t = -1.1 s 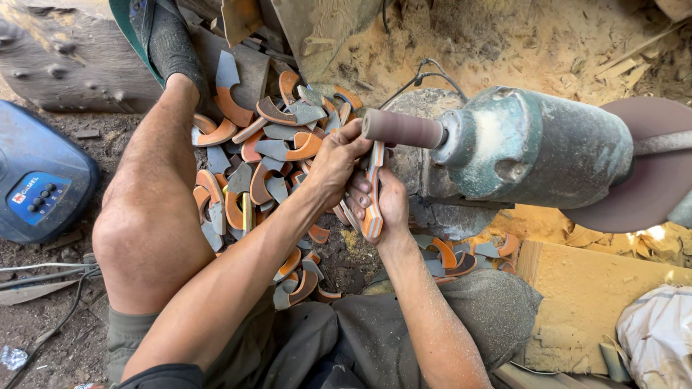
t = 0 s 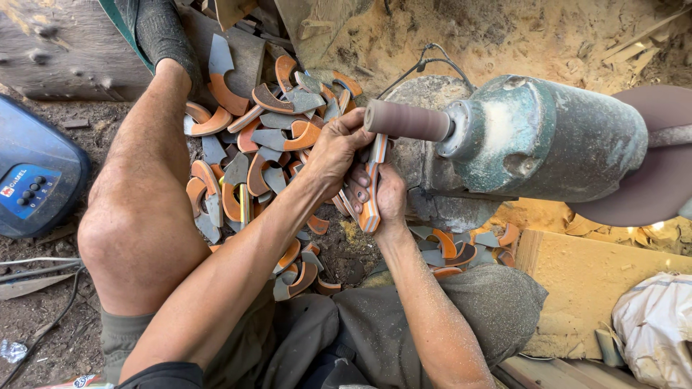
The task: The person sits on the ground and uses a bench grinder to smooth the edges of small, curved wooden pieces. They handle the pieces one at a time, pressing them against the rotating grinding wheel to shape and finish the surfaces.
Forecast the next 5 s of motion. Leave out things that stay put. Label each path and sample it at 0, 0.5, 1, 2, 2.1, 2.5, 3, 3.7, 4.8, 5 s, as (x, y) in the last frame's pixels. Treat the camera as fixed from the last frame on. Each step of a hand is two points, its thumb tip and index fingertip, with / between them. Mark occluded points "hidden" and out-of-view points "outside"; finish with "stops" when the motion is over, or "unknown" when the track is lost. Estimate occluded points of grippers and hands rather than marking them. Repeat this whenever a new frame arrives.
curved orange and grey wooden piece: (373, 184) (377, 190) (383, 179) (383, 187) (385, 191) (376, 180) (376, 143) (370, 212) (360, 218) (369, 186)
left hand: (373, 129)/(386, 120) (381, 143)/(395, 132) (371, 124)/(385, 111) (369, 144)/(381, 127) (368, 152)/(380, 134) (377, 130)/(381, 112) (376, 90)/(380, 78) (352, 176)/(365, 168) (357, 267)/(350, 238) (335, 188)/(336, 169)
right hand: (381, 154)/(367, 160) (390, 167)/(370, 179) (395, 150)/(379, 153) (394, 166)/(379, 167) (395, 174)/(378, 173) (389, 159)/(368, 164) (389, 126)/(370, 129) (374, 209)/(361, 199) (360, 212)/(342, 206) (361, 217)/(355, 195)

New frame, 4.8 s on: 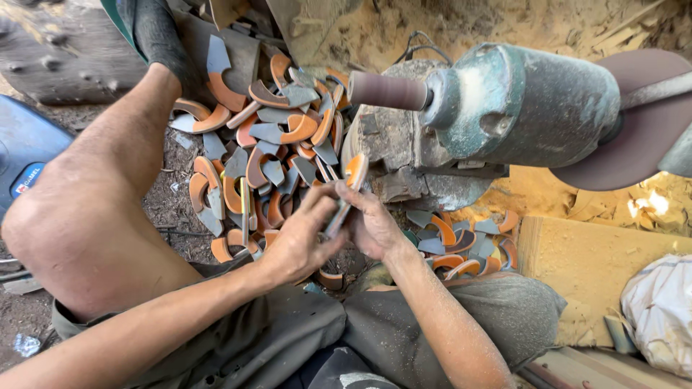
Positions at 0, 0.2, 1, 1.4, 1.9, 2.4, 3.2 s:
curved orange and grey wooden piece: (347, 194) (356, 165) (361, 141) (360, 142) (360, 144) (363, 138) (376, 80)
left hand: (344, 240)/(337, 213) (322, 165)/(324, 150) (354, 119)/(370, 109) (354, 117)/(368, 107) (357, 119)/(371, 110) (358, 103)/(368, 104) (363, 50)/(374, 57)
right hand: (346, 188)/(331, 186) (348, 193)/(342, 174) (338, 157)/(344, 161) (338, 159)/(341, 167) (340, 162)/(341, 166) (343, 166)/(341, 168) (356, 111)/(356, 108)

